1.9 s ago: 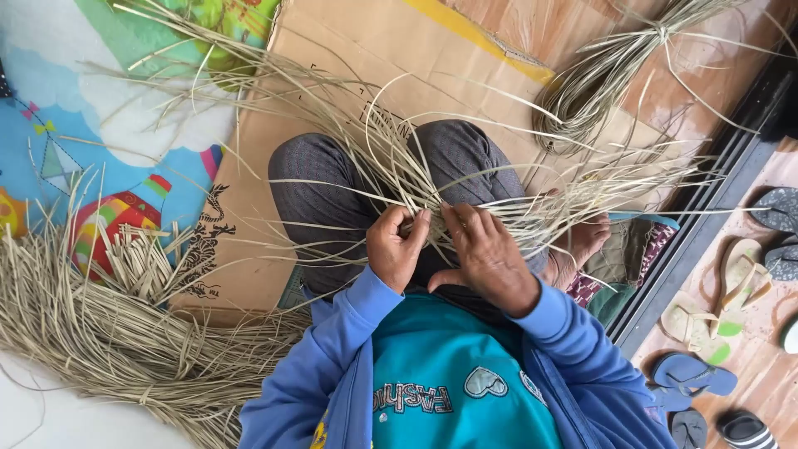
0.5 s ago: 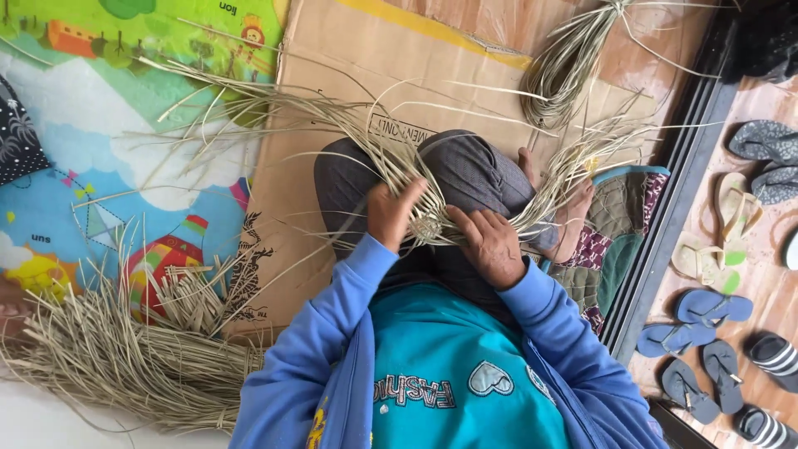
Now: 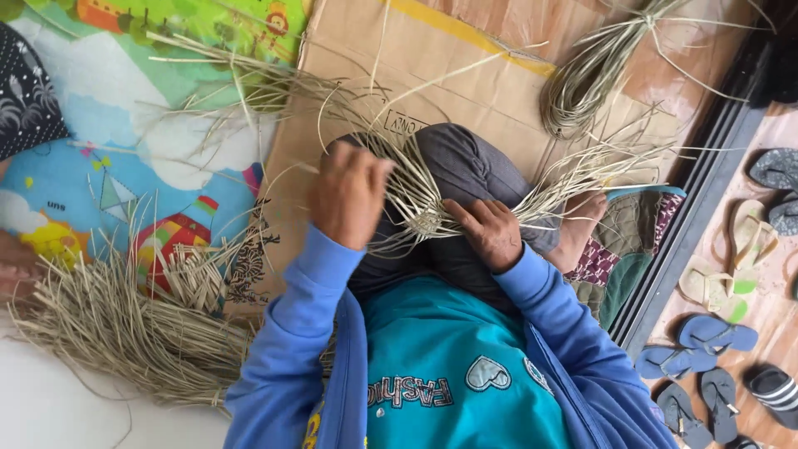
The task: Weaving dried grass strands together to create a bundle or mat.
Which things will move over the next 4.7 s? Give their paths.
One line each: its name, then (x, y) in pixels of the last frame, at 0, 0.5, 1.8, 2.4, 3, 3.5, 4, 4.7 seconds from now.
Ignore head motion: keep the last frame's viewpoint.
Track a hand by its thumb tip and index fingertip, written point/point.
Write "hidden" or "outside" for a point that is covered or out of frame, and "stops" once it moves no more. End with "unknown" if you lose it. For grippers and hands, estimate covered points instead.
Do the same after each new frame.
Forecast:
partly woven dried grass piece with loose strands: (426, 222) (417, 220) (409, 224) (407, 229) (398, 231) (403, 225) (406, 225) (412, 223)
left hand: (388, 160)/(370, 171) (407, 173)/(396, 174) (401, 231)/(398, 229) (406, 238)/(409, 232) (380, 231)/(368, 229) (392, 231)/(394, 229) (398, 237)/(389, 243) (412, 236)/(413, 232)
right hand: (462, 219)/(443, 201) (461, 213)/(436, 200) (409, 254)/(407, 216) (415, 234)/(409, 229) (410, 231)/(400, 234) (418, 226)/(404, 230) (422, 225)/(406, 227) (423, 223)/(409, 225)

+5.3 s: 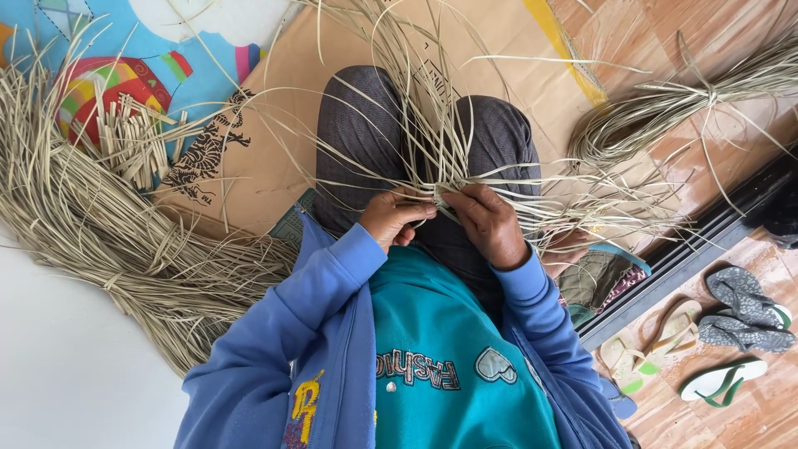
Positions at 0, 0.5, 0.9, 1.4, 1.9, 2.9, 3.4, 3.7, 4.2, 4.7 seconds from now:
partly woven dried grass piece with loose strands: (439, 198) (435, 197) (446, 197) (450, 204) (454, 211) (451, 213) (452, 215) (457, 214) (445, 222) (442, 224)
left hand: (435, 205)/(434, 203) (413, 199)/(403, 200) (406, 185)/(413, 180) (431, 195)/(434, 196) (426, 206)/(429, 205) (428, 200)/(423, 215) (436, 199)/(429, 218) (440, 206)/(431, 216) (434, 212)/(427, 227) (433, 226)/(427, 235)
right hand: (456, 203)/(445, 195) (457, 205)/(453, 192) (459, 207)/(462, 195) (474, 199)/(475, 188) (491, 220)/(492, 193) (489, 212)/(488, 206) (494, 220)/(495, 217) (489, 221)/(489, 215) (457, 220)/(456, 218) (457, 220)/(454, 217)

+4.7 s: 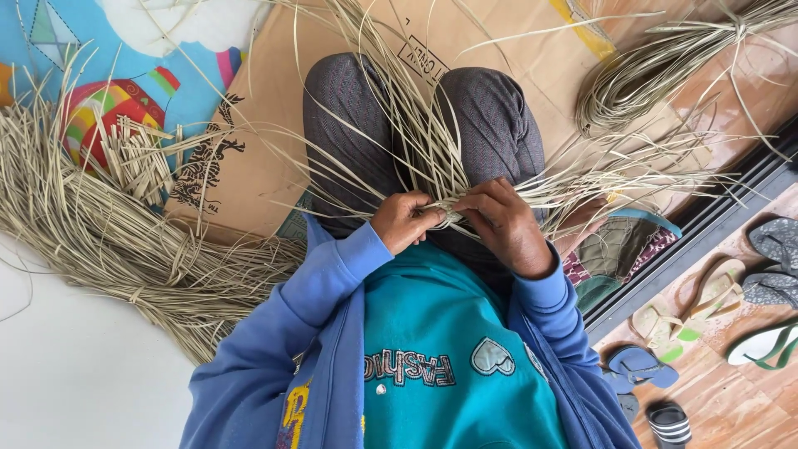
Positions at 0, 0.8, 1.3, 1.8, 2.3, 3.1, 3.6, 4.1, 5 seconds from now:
partly woven dried grass piece with loose strands: (448, 211) (444, 212) (450, 212) (464, 204) (454, 203) (457, 190) (462, 186) (468, 180) (463, 178)
left hand: (440, 214)/(436, 223) (413, 195)/(424, 189) (430, 208)/(432, 208) (437, 197)/(441, 197) (432, 189)/(427, 182) (442, 202)/(445, 197) (447, 203)/(452, 198) (450, 197)/(456, 192) (451, 192)/(455, 183)
right hand: (461, 206)/(457, 204) (462, 207)/(458, 205) (467, 209)/(467, 207) (466, 230)/(486, 181) (448, 227)/(465, 218) (458, 224)/(472, 219) (468, 211)/(474, 212) (488, 226)/(498, 222) (459, 218)/(477, 201)

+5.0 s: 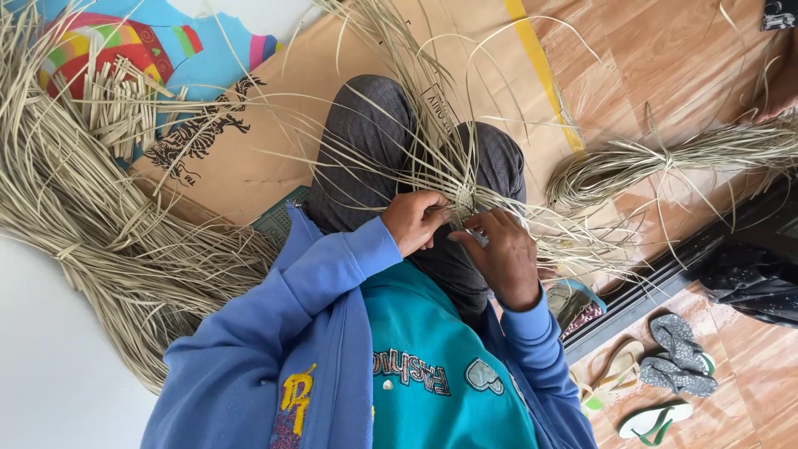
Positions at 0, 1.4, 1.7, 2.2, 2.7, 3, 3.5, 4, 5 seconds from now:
partly woven dried grass piece with loose strands: (463, 205) (460, 203) (461, 203) (440, 201) (438, 201) (438, 200) (446, 200) (453, 204) (449, 206)
left hand: (446, 215)/(449, 210) (447, 213)/(441, 215) (448, 214)/(444, 215) (421, 200)/(424, 199) (425, 201)/(421, 203) (430, 196)/(424, 196) (436, 203)/(433, 206) (441, 217)/(435, 212) (437, 212)/(438, 208)
right hand: (454, 237)/(472, 226) (605, 157)/(608, 154) (548, 190)/(646, 170) (450, 198)/(443, 193) (447, 200)/(443, 197) (442, 203)/(442, 199) (450, 209)/(448, 203) (411, 258)/(400, 256) (448, 221)/(453, 215)

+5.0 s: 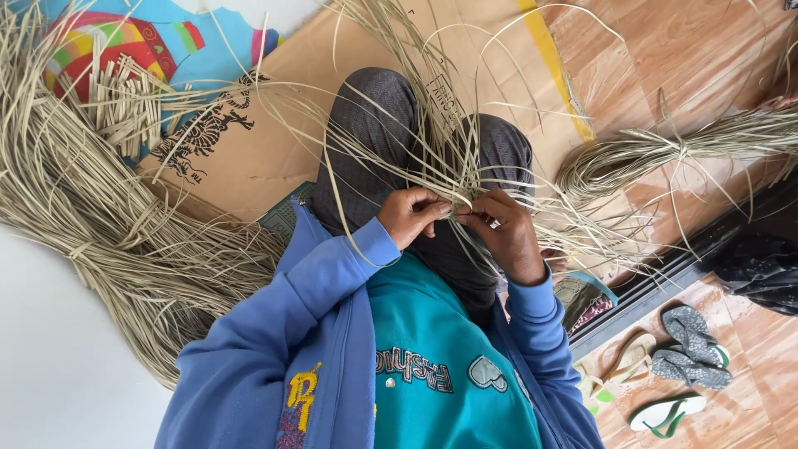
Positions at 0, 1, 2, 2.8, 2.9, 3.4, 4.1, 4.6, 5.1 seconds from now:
partly woven dried grass piece with loose strands: (459, 203) (462, 197) (462, 201) (463, 216) (465, 217) (465, 216) (464, 218) (467, 227) (470, 227)
left hand: (447, 208)/(448, 204) (67, 95)/(15, 44) (448, 191)/(446, 190) (453, 209)/(457, 205) (452, 205)/(458, 207) (447, 207)/(452, 208) (443, 206)/(446, 210) (445, 216)/(449, 218) (453, 218)/(454, 222)
right hand: (457, 219)/(462, 213) (470, 218)/(476, 213) (465, 220)/(472, 214) (595, 255)/(696, 278) (547, 235)/(614, 217) (476, 208)/(477, 204) (482, 206)/(486, 201) (473, 240)/(481, 245) (485, 221)/(485, 218)

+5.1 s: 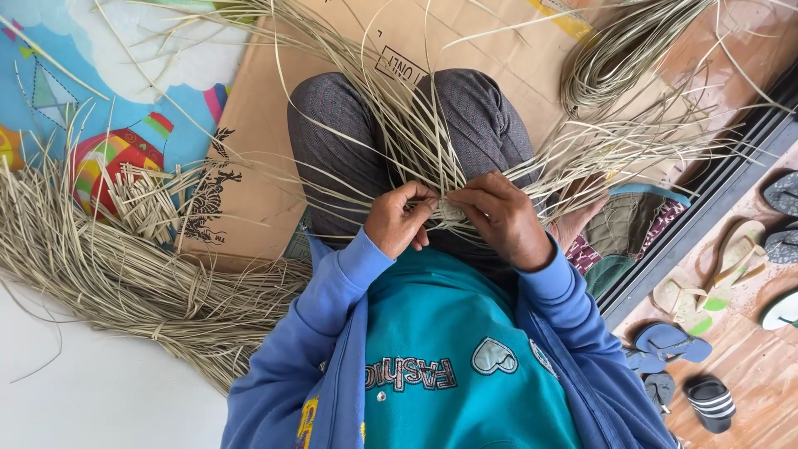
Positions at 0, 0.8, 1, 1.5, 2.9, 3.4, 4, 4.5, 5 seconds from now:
left hand: (431, 204)/(436, 205) (423, 195)/(433, 192) (422, 195)/(434, 191) (422, 208)/(419, 207) (434, 210)/(433, 201) (432, 215)/(433, 205) (422, 211)/(428, 205) (394, 207)/(409, 189) (419, 196)/(419, 194)
right hand: (454, 200)/(453, 197) (451, 217)/(461, 214) (449, 204)/(454, 203) (454, 209)/(465, 209) (420, 185)/(439, 177) (424, 183)/(432, 174) (454, 226)/(461, 234) (455, 232)/(467, 243) (459, 215)/(458, 204)

